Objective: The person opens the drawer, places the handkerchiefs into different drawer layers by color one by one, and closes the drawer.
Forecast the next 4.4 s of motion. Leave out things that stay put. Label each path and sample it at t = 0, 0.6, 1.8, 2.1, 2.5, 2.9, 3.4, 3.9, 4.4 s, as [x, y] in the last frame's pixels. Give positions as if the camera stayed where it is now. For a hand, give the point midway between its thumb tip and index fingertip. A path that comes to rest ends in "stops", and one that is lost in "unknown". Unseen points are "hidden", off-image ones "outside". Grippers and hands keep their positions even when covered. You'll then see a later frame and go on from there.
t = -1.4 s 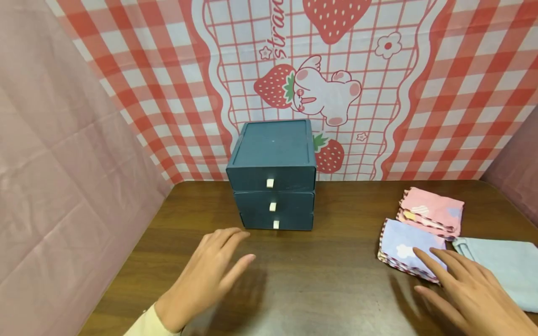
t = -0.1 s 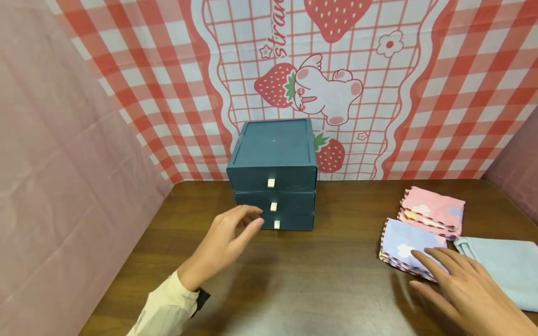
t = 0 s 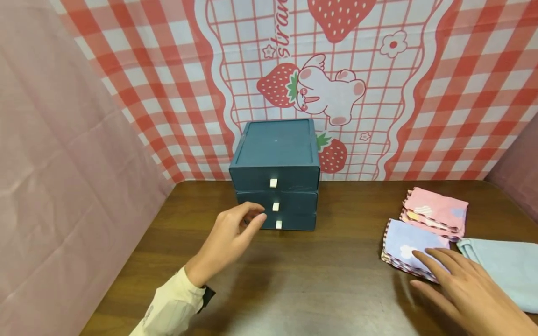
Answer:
lavender handkerchief with white flower: [414, 246] [414, 246] [414, 246] [414, 246] [422, 256] stops
left hand: [272, 214] [277, 204] [283, 186] [284, 186] [282, 190] [283, 191] stops
right hand: [411, 267] [415, 264] [440, 285] [443, 288] [445, 288] [442, 272] [438, 248] [443, 245] [443, 253]

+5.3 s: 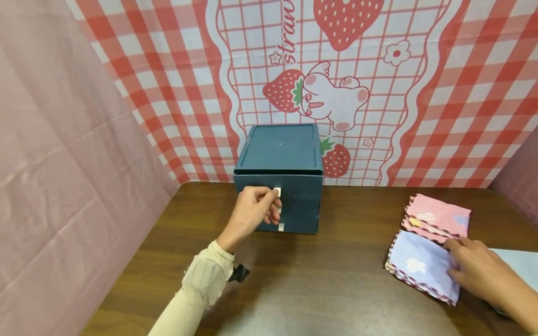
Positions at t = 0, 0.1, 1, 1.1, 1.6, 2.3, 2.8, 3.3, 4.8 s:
teal plastic drawer with white tab: [278, 185] [279, 185] [276, 191] [276, 193] [275, 196] [274, 201] [275, 207] [274, 213] [271, 218]
lavender handkerchief with white flower: [423, 266] [424, 266] [419, 267] [419, 268] [419, 269] [418, 269] [418, 269] [417, 270] [404, 257]
left hand: [284, 198] [285, 200] [282, 210] [282, 212] [283, 220] [280, 231] [282, 242] [281, 253] [274, 266]
right hand: [448, 261] [447, 261] [443, 251] [443, 252] [444, 254] [442, 253] [441, 255] [441, 255] [424, 240]

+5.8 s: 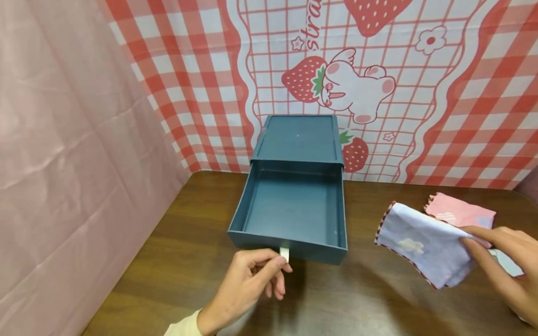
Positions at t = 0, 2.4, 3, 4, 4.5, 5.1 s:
teal plastic drawer with white tab: [291, 214] [287, 216] [279, 225] [280, 233] [280, 233] [284, 232]
lavender handkerchief with white flower: [425, 244] hidden [325, 189] [291, 206] [294, 203] [296, 194]

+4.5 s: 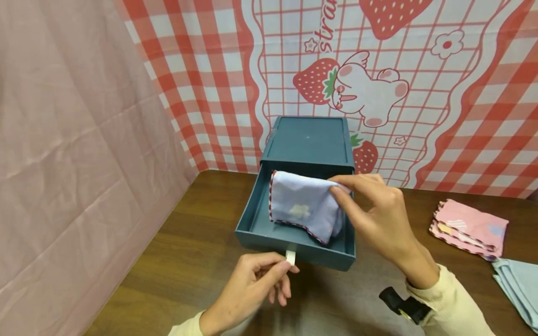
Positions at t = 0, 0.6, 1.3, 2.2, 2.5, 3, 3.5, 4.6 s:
lavender handkerchief with white flower: [306, 205] [308, 196] [302, 205] [302, 208] [296, 207] [294, 206] [298, 204] [309, 203]
right hand: [335, 188] [336, 175] [319, 178] [318, 189] [307, 209] [309, 221] [312, 219] [360, 204]

